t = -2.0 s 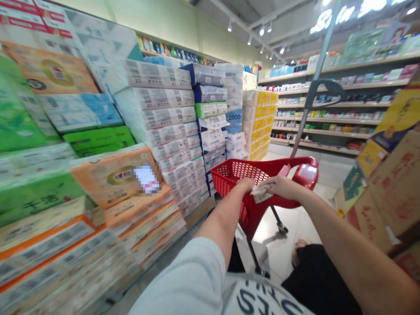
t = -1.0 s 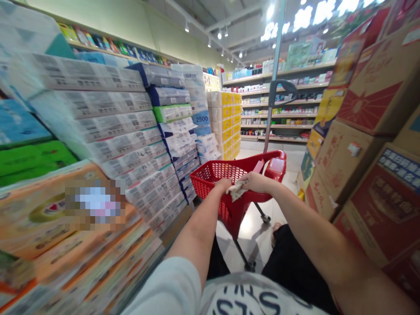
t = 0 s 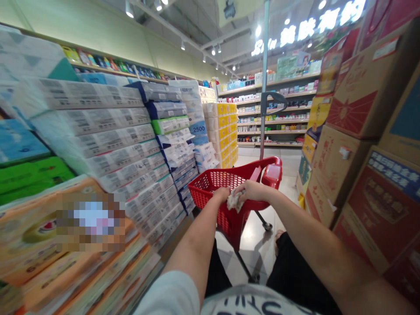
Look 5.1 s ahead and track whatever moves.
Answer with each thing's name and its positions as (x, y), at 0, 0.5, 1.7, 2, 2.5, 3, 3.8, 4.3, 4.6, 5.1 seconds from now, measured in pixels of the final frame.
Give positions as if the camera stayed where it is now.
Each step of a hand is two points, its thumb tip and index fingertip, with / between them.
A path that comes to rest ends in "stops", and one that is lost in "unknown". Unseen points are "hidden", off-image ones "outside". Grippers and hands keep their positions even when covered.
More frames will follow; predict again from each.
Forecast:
crumpled whitish cleaning cloth: (235, 200) (234, 200) (247, 186) (249, 189) (248, 188) (249, 186) (244, 189) (243, 188) (245, 188) (242, 191)
left hand: (234, 194)/(229, 191) (232, 194)/(229, 192) (246, 191)/(247, 193) (245, 191)/(248, 194) (247, 191)/(247, 189) (244, 189)/(247, 191) (245, 188)/(249, 186) unknown
right hand: (241, 201)/(233, 197) (239, 198)/(232, 196) (250, 183)/(249, 185) (251, 188)/(249, 189) (248, 195)/(245, 191) (248, 185)/(251, 189) (249, 194)/(245, 188) (249, 194)/(246, 188) (251, 193)/(247, 186) (249, 196)/(243, 189)

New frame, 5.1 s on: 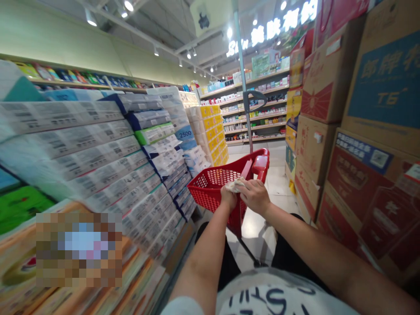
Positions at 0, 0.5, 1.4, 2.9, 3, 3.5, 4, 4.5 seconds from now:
crumpled whitish cleaning cloth: (235, 186) (238, 188) (244, 189) (236, 188) (235, 189) (234, 188) (229, 191) (227, 192)
left hand: (236, 187)/(239, 185) (242, 189)/(241, 187) (237, 188)/(237, 191) (233, 186)/(235, 188) (234, 186)/(235, 188) (233, 187)/(235, 188) (231, 189)/(232, 190) (228, 189)/(229, 188)
right hand: (242, 190)/(236, 185) (249, 191)/(242, 189) (251, 192)/(246, 189) (238, 183)/(236, 180) (239, 187)/(236, 184) (238, 184)/(235, 180) (234, 191)/(230, 188) (231, 194)/(227, 190)

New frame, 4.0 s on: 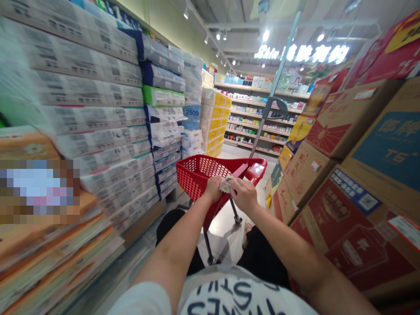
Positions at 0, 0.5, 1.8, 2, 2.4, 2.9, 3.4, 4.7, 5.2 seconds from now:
red shopping cart: (214, 177) (211, 176) (211, 176) (211, 176) (211, 176) (211, 176) (213, 177) (228, 183) (232, 182)
crumpled whitish cleaning cloth: (226, 185) (224, 185) (225, 186) (225, 185) (227, 186) (227, 187) (240, 183) (222, 179) (221, 175)
left hand: (225, 184)/(225, 185) (222, 183)/(223, 183) (221, 182)/(222, 185) (222, 183)/(223, 185) (222, 183)/(222, 185) (222, 182)/(222, 186) (240, 181)/(244, 177) (219, 173)/(217, 180) (219, 172)/(219, 179)
right hand: (231, 187)/(227, 183) (227, 188)/(223, 183) (229, 196)/(223, 194) (229, 188)/(227, 179) (230, 195)/(225, 191) (231, 195)/(226, 193) (242, 189)/(242, 169) (231, 180)/(231, 188) (226, 172)/(226, 175)

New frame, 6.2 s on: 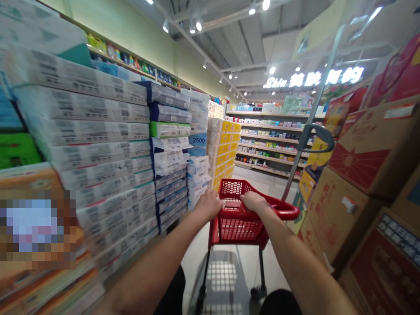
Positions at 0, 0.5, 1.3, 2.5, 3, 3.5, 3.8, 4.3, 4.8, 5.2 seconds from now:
red shopping cart: (242, 213) (252, 217) (258, 226) (257, 227) (258, 227) (257, 227) (257, 228) (256, 228) (256, 227) (259, 229)
crumpled whitish cleaning cloth: (220, 202) (232, 208) hidden (241, 218) (246, 220) hidden hidden hidden (241, 219) (242, 220)
left hand: (221, 202)/(219, 198) (231, 204)/(234, 210) (244, 213)/(240, 221) (240, 216)/(241, 220) (246, 218)/(243, 226) (244, 218)/(243, 226) (246, 220)/(240, 228) (241, 218)/(241, 225) (240, 218)/(238, 219) (244, 220)/(242, 224)
right hand: (241, 196)/(244, 201) (250, 199)/(253, 203) (259, 204)/(262, 208) (256, 204)/(261, 207) (259, 204)/(262, 207) stops

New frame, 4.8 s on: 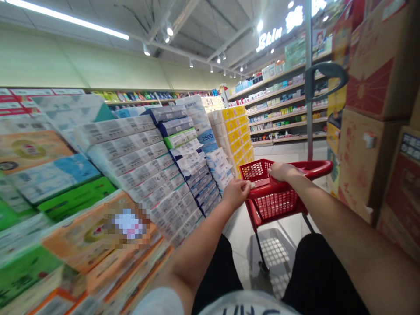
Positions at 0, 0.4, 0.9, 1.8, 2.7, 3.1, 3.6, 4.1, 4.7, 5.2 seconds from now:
crumpled whitish cleaning cloth: (252, 186) (253, 187) (251, 190) (249, 207) (256, 186) (256, 187) (253, 199) (250, 211) (264, 191) (266, 183)
left hand: (250, 185)/(250, 187) (254, 186)/(256, 190) (250, 188)/(256, 188) (259, 186)/(258, 189) (256, 187)/(259, 187) (257, 187)/(259, 187) (260, 187)/(261, 189) (261, 185)/(261, 188) (264, 192)/(262, 187) (267, 189)/(264, 187)
right hand: (267, 170)/(272, 172) (269, 170)/(274, 172) (270, 171)/(275, 173) (272, 172)/(274, 173) (272, 175)/(274, 174) (273, 175)/(275, 174) (271, 177)/(275, 174) (273, 176)/(275, 175) (273, 174)/(275, 174) (272, 173)/(274, 172)

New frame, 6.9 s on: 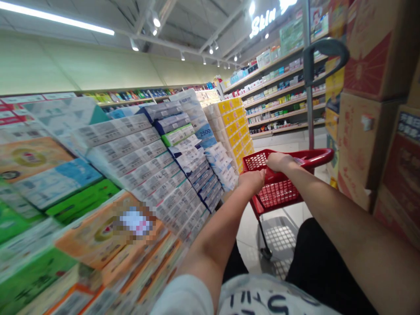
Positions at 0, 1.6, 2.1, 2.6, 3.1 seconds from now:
crumpled whitish cleaning cloth: (263, 173) (260, 175) (254, 176) stops
left hand: (265, 174)/(262, 179) (260, 179)/(258, 182) (253, 174)/(251, 179) (260, 177)/(257, 179) (258, 172)/(255, 178)

